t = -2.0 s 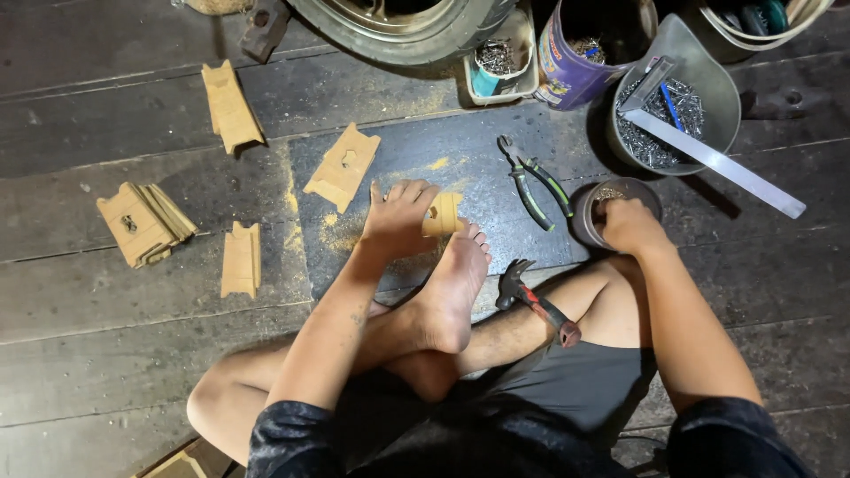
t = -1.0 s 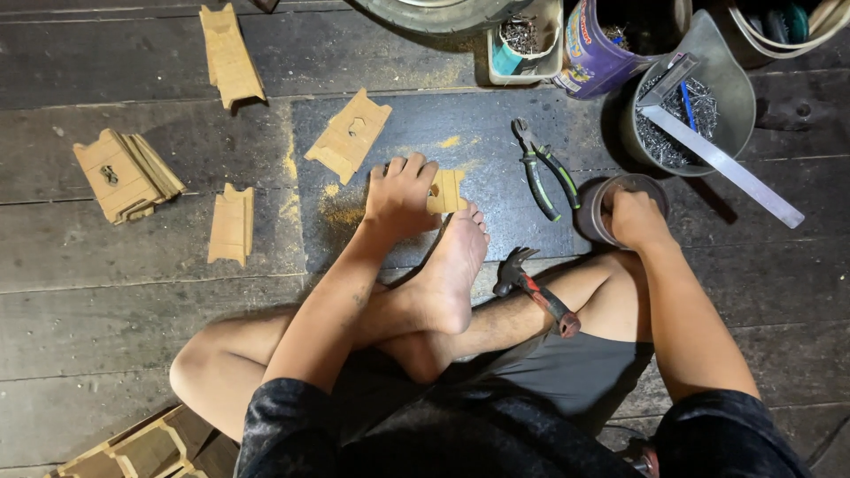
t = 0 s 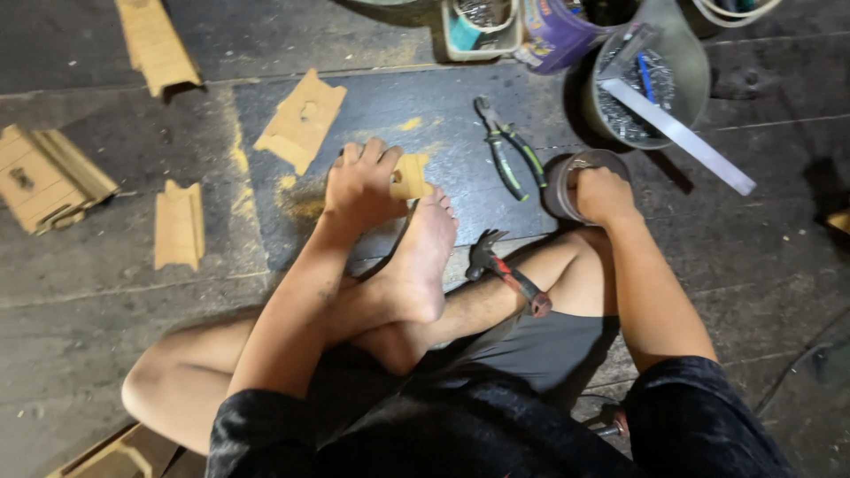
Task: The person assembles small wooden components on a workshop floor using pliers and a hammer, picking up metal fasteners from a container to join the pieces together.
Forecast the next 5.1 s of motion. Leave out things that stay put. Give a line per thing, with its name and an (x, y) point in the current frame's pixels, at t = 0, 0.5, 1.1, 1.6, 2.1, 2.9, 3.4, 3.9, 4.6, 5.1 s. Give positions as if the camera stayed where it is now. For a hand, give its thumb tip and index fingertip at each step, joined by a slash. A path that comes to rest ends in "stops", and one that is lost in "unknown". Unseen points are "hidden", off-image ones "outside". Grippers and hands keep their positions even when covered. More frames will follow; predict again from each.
claw hammer with red and black handle: (506, 271) (506, 271) (506, 271) (506, 271) (506, 271) (512, 258) (511, 230) (504, 225) (463, 215) (455, 214)
right hand: (585, 190)/(584, 193) (588, 172)/(588, 165) (429, 188)/(430, 183) (428, 191)/(431, 186) (422, 197)/(430, 186) (515, 275)/(511, 255) (506, 263)/(512, 214) (494, 259)/(495, 222) (452, 243)/(463, 204) (446, 240)/(458, 203)

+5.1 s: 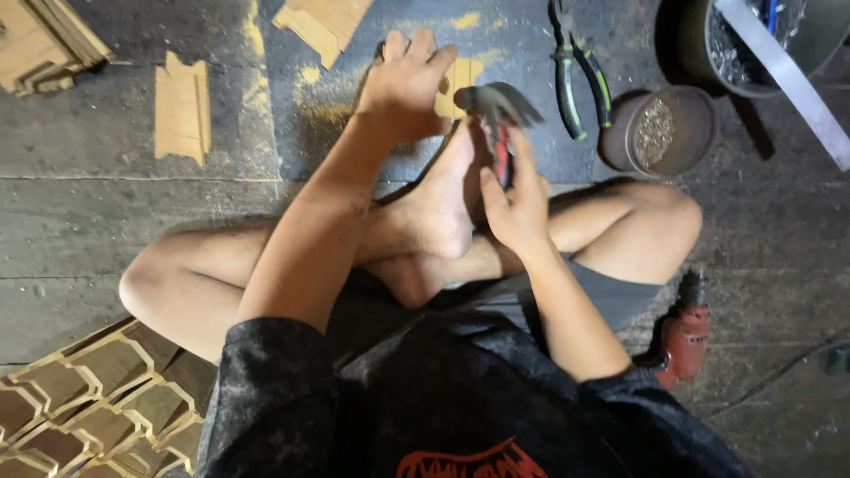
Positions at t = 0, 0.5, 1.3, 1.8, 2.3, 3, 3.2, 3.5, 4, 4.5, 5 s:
small wooden box with keyhole cutout: (450, 86) (452, 85) (450, 78) (454, 81) (453, 83) (448, 82) (449, 84) (460, 69) (562, 192) (588, 231) (488, 93)
claw hammer with red and black handle: (502, 139) (528, 152) (522, 146) (514, 150) (494, 150) (491, 155) (537, 164) (566, 164) (570, 178) (572, 170) (573, 161)
left hand: (439, 108)/(451, 49) (429, 98)/(449, 51) (423, 86)/(442, 55) (442, 107)/(446, 55) (447, 109)/(443, 49) (439, 117)/(450, 54) (428, 115)/(447, 50) (433, 137)/(452, 47) (512, 270)/(518, 198) (521, 290)/(556, 226) (435, 101)/(483, 21)
right hand: (492, 168)/(516, 126) (499, 176)/(532, 140) (492, 176)/(519, 140) (496, 179)/(521, 132) (489, 176)/(509, 137) (483, 176)/(494, 141) (515, 186)/(547, 136) (546, 194)/(561, 151) (562, 196)/(568, 174) (694, 124)/(685, 30) (517, 131)/(533, 81)

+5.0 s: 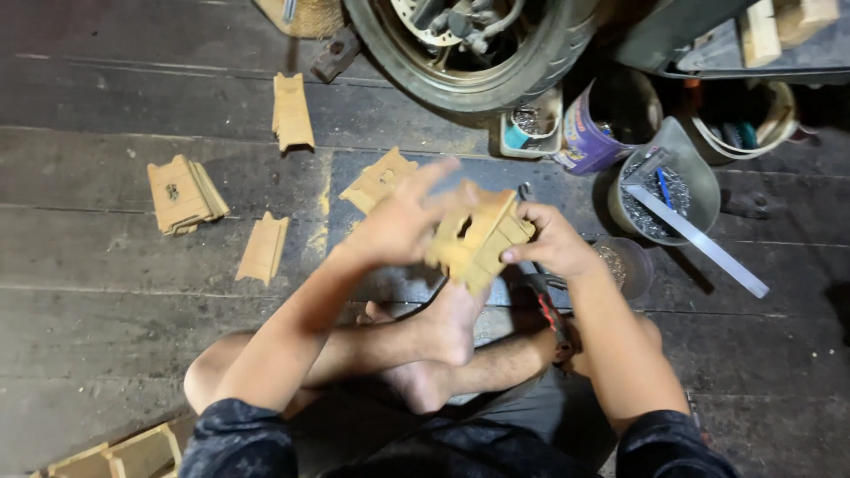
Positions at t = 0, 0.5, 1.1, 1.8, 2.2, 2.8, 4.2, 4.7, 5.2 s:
small wooden box with keyhole cutout: (478, 239) (456, 218) (463, 230) (465, 227) (466, 228) (464, 231) (465, 237) (463, 229) (464, 228)
left hand: (445, 240)/(471, 200) (439, 249)/(432, 217) (436, 248)/(430, 230) (436, 246)/(438, 234) (438, 247)/(439, 245) (440, 248)/(434, 249) stops
right hand: (498, 262)/(506, 233) (467, 245)/(476, 210) (486, 249)/(498, 233) (486, 248)/(498, 232) (488, 247)/(498, 238) (487, 250)/(501, 248) (491, 254)/(499, 229) (621, 265)/(617, 262) (619, 262)/(615, 259)

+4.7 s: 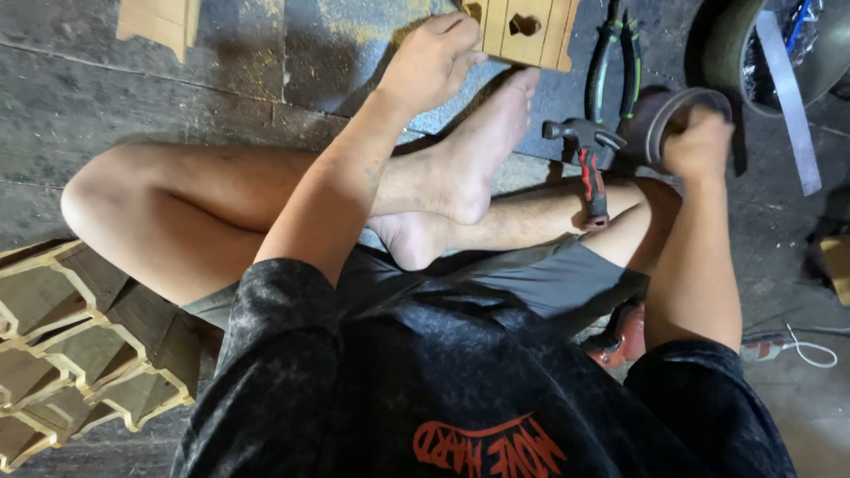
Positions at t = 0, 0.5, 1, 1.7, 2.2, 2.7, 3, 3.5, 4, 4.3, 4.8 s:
small wooden box with keyhole cutout: (523, 27) (524, 25) (507, 29) (505, 25) (491, 5) (487, 2) (504, 20) (505, 30) (512, 14) (514, 17) (507, 29)
claw hammer with red and black handle: (588, 166) (588, 166) (588, 166) hidden hidden hidden hidden (591, 156) (509, 77) (506, 76) (534, 89)
left hand: (481, 52)/(461, 52) (480, 56)/(464, 55) (466, 56)/(436, 58) (463, 47)/(446, 39) (463, 48)/(448, 38) (461, 48)/(447, 37) (466, 47)/(447, 40) (463, 46)/(447, 41) (457, 49)/(444, 40) (450, 47)/(445, 39) (450, 45)/(442, 38)
right hand: (682, 127)/(676, 123) (682, 123)/(677, 118) (699, 95)/(706, 98) (511, 55)/(516, 54) (485, 38)/(489, 36) (478, 46)/(486, 37) (486, 64)/(508, 31) (573, 172)/(595, 158) (500, 120)/(522, 59) (499, 119)/(514, 66) (514, 116)/(546, 61)

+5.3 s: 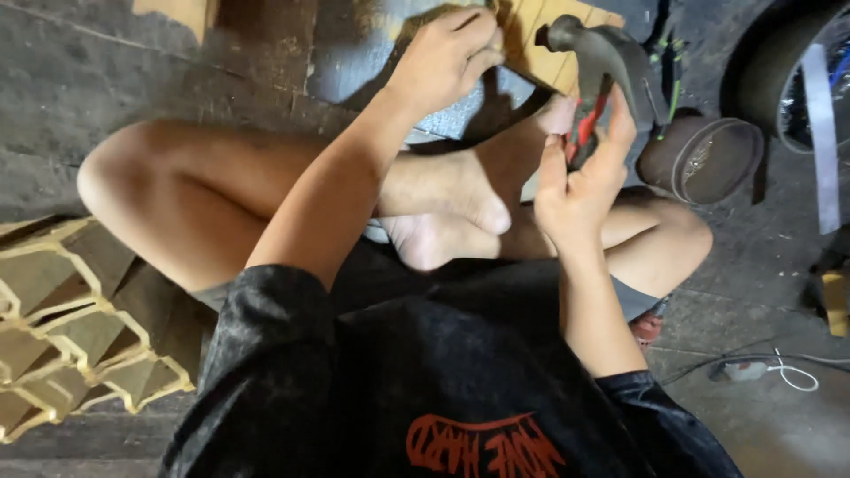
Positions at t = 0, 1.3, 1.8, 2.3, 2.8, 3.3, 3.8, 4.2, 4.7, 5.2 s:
small wooden box with keyhole cutout: (552, 37) (546, 37) (524, 48) (516, 49) (517, 33) (519, 29) (520, 37) (519, 34) stops
claw hammer with red and black handle: (594, 109) (629, 140) (623, 188) (611, 176) (558, 167) (554, 168) (554, 168) (554, 168) (554, 168) (563, 157)
pliers with green and black handles: (663, 64) (663, 64) (663, 64) (663, 64) (663, 64) (663, 64) (690, 67) (580, 151) (625, 135) (637, 112)
left hand: (497, 54)/(480, 51) (494, 56)/(484, 40) (490, 37)/(487, 5) (485, 36)/(481, 12) (481, 80)/(466, 46) (479, 68)/(476, 12) (477, 53)/(471, 7) (476, 49)/(469, 12) (484, 79)/outside (491, 84)/outside
right hand: (549, 140)/(591, 83) (585, 164)/(649, 116) (609, 200)/(635, 163) (594, 187)/(623, 157) (563, 173)/(586, 159) (662, 152)/(681, 151) (670, 86)/(688, 83) (562, 174)/(579, 163) (600, 151)/(625, 150) (544, 177)/(588, 157)

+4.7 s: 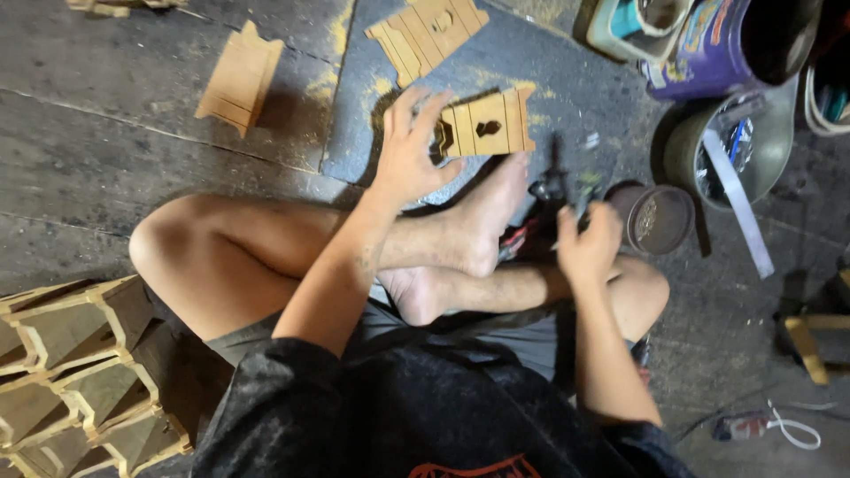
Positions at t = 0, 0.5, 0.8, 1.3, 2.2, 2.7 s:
small wooden box with keyhole cutout: (487, 126) (487, 124) (487, 125) (488, 125) (491, 114) (537, 186)
claw hammer with red and black handle: (526, 222) (532, 218) (566, 223) (502, 192) (581, 242) (564, 256)
pliers with green and black handles: (579, 199) (587, 183) stops
left hand: (463, 159)/(447, 95) (468, 163)/(465, 91) (467, 165)/(471, 100) (463, 153)/(468, 102) (472, 155)/(458, 88) (493, 206)/(494, 130)
right hand: (561, 212)/(581, 210) (519, 236)/(553, 219) (538, 231)/(552, 232) (497, 203)/(501, 191) (561, 250)/(563, 245) (554, 267)/(577, 252)

